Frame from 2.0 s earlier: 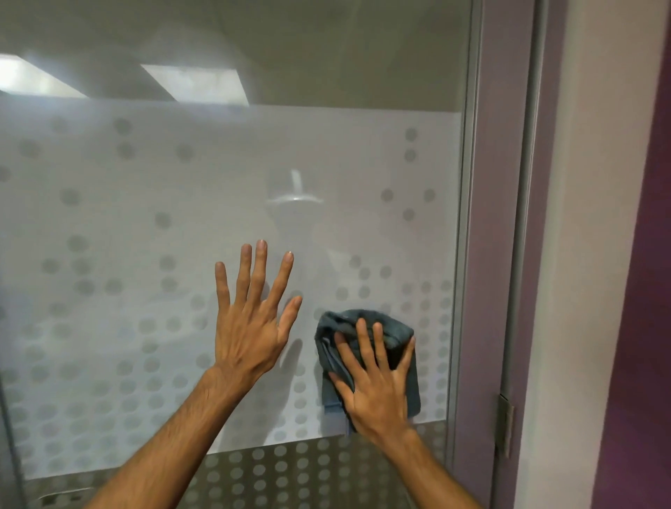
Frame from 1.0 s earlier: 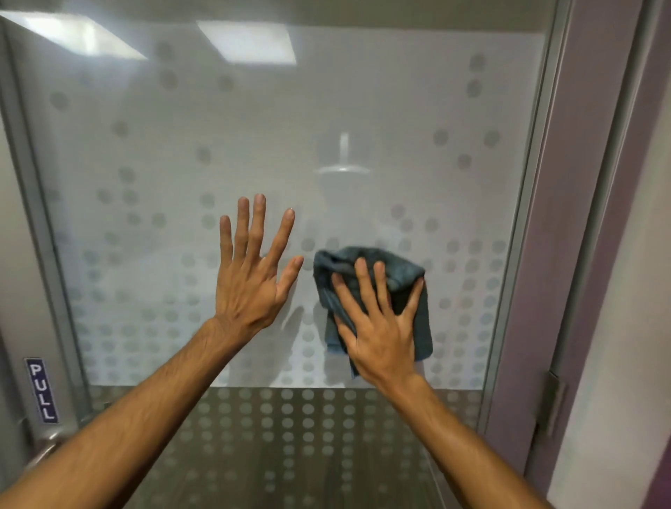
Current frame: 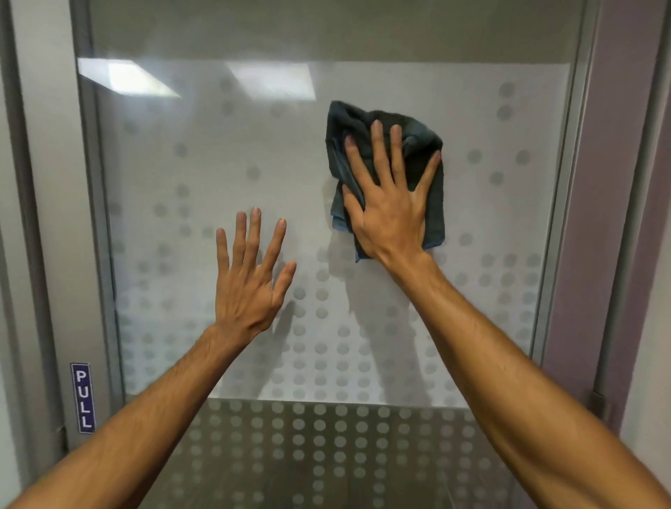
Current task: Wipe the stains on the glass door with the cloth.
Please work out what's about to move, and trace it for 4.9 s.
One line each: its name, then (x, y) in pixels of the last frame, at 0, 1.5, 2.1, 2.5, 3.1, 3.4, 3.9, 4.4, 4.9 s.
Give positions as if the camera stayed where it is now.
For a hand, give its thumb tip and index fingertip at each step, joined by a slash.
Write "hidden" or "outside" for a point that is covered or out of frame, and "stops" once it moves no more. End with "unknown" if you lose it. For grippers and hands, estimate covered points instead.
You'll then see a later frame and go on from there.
blue-grey cloth: (385, 176) (302, 293) (280, 240) (263, 148) (247, 351) (284, 291) (280, 267) (227, 333) (163, 402)
left hand: (290, 263)/(275, 221) (234, 249)/(223, 207) (206, 249)/(196, 208) (194, 240)/(188, 201) (201, 266)/(191, 222) (218, 264)/(206, 218) (241, 277)/(241, 254) (216, 319)/(224, 304) (140, 364)/(156, 349)
right hand: (348, 182)/(357, 139) (268, 310)/(270, 271) (258, 242)/(248, 205) (227, 160)/(239, 123) (243, 362)/(214, 342) (272, 301)/(254, 272) (283, 288)/(275, 247) (219, 341)/(249, 293) (209, 399)/(221, 391)

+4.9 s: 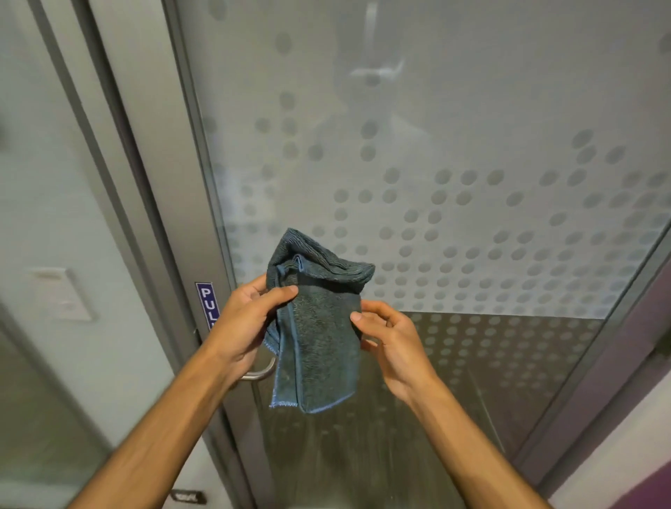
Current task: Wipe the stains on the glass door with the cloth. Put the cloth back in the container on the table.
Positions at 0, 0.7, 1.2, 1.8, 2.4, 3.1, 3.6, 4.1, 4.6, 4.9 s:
blue-grey cloth: (317, 323) (278, 394) (269, 401) (251, 442) outside hidden hidden hidden hidden hidden
left hand: (296, 294)/(302, 279) (253, 362)/(235, 346) (252, 411)/(243, 385) (228, 446)/(221, 433) outside unknown
right hand: (351, 319)/(356, 311) (303, 382)/(312, 336) (301, 393)/(302, 364) (281, 440)/(259, 395) outside unknown

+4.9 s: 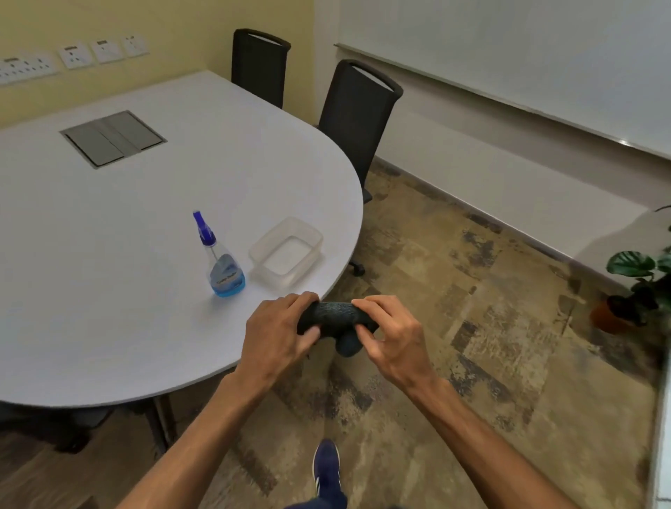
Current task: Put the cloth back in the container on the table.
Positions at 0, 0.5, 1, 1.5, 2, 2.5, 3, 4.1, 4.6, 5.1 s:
blue-grey cloth: (337, 322) (311, 254) (308, 216) (304, 217) (297, 234) (296, 243) (296, 243) stops
left hand: (323, 326)/(315, 297) (295, 248)/(283, 233) (293, 208)/(284, 198) (292, 207)/(289, 198) (292, 227)/(292, 224) (294, 233)/(296, 231) (292, 237)/(296, 231) (276, 220)/(263, 203) (254, 260)/(235, 249) (228, 273)/(207, 265)
right hand: (361, 326)/(361, 303) (328, 251)/(335, 234) (314, 239)/(309, 208) (311, 232)/(305, 217) (303, 234)/(300, 232) (306, 247)/(303, 242) (304, 246)/(299, 241) (292, 223)/(287, 210) (260, 244)/(250, 228) (224, 259)/(213, 240)

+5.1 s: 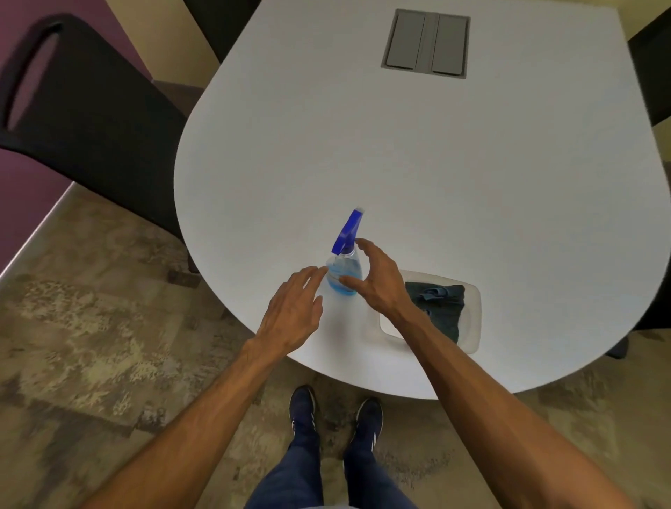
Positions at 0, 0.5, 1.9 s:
blue spray bottle: (345, 259) (347, 259) (407, 297)
left hand: (323, 296)/(319, 266) (320, 287)/(319, 259) (376, 295)/(374, 259)
right hand: (339, 276)/(357, 243) (338, 258)/(352, 246) (388, 293)/(417, 288)

